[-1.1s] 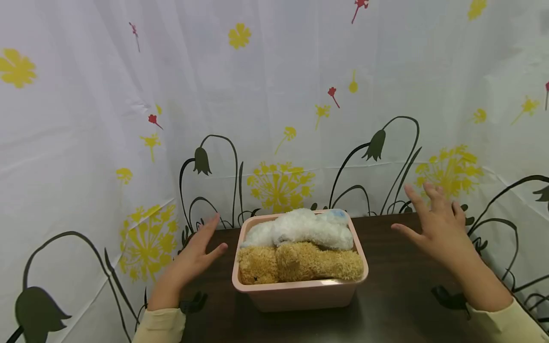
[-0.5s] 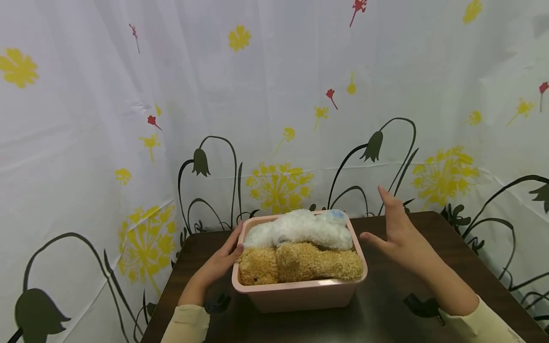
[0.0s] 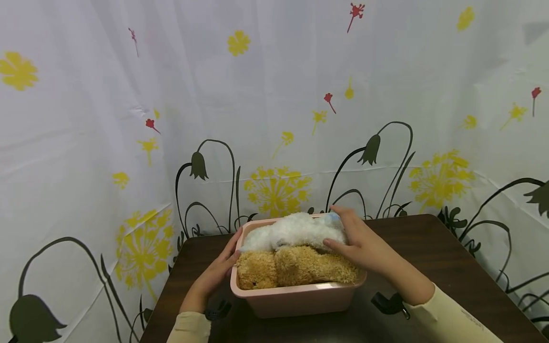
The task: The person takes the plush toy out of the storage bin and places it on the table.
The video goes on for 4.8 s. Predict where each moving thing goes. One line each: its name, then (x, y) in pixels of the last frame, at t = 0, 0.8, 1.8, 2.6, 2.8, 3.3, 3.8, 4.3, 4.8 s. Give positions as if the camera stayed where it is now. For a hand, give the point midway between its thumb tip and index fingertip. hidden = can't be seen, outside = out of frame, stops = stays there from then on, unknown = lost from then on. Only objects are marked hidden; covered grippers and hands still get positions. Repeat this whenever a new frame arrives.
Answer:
white teddy bear: (296, 232) (288, 232) (289, 205) (406, 139) (391, 156) (383, 201) (383, 207) (384, 210) (375, 207)
right hand: (316, 222) (290, 231) (300, 203) (396, 155) (386, 168) (380, 208) (383, 217) (390, 222) (412, 223)

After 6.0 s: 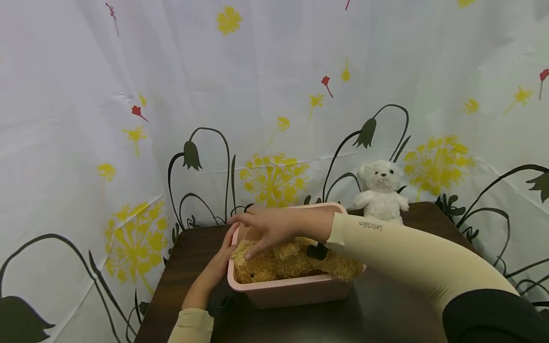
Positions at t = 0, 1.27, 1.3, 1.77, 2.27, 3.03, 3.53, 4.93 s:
golden brown teddy bear: (290, 261) (283, 262) (283, 262) (293, 240) (319, 208) (386, 171) hidden (449, 208)
right hand: (226, 239) (263, 261) (263, 260) (274, 232) (302, 192) (381, 158) unknown

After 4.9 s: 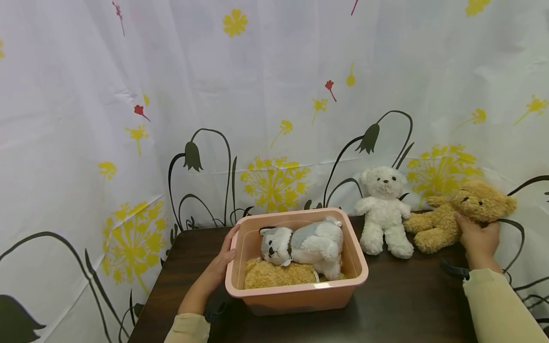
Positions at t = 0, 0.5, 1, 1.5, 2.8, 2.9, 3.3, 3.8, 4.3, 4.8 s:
grey and white husky plush: (304, 244) (304, 244) (304, 244) (304, 244) (304, 244) (304, 244) (296, 246) (295, 246) (296, 244) (299, 227)
right hand: (456, 210) (448, 226) (456, 229) (483, 235) (266, 210) (266, 223) (276, 240) (291, 238) (290, 245) (287, 216)

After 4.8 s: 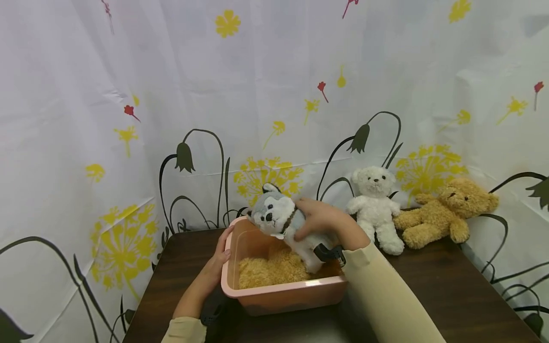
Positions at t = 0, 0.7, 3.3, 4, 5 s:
grey and white husky plush: (294, 227) (399, 184) (402, 262) stops
right hand: (283, 216) (375, 183) unknown

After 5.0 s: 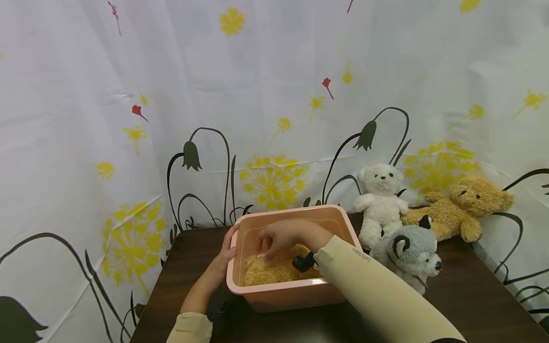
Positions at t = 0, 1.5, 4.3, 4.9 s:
golden brown teddy bear: (281, 268) (283, 262) (508, 245) (489, 266)
right hand: (253, 255) (274, 272) (501, 236) (476, 268)

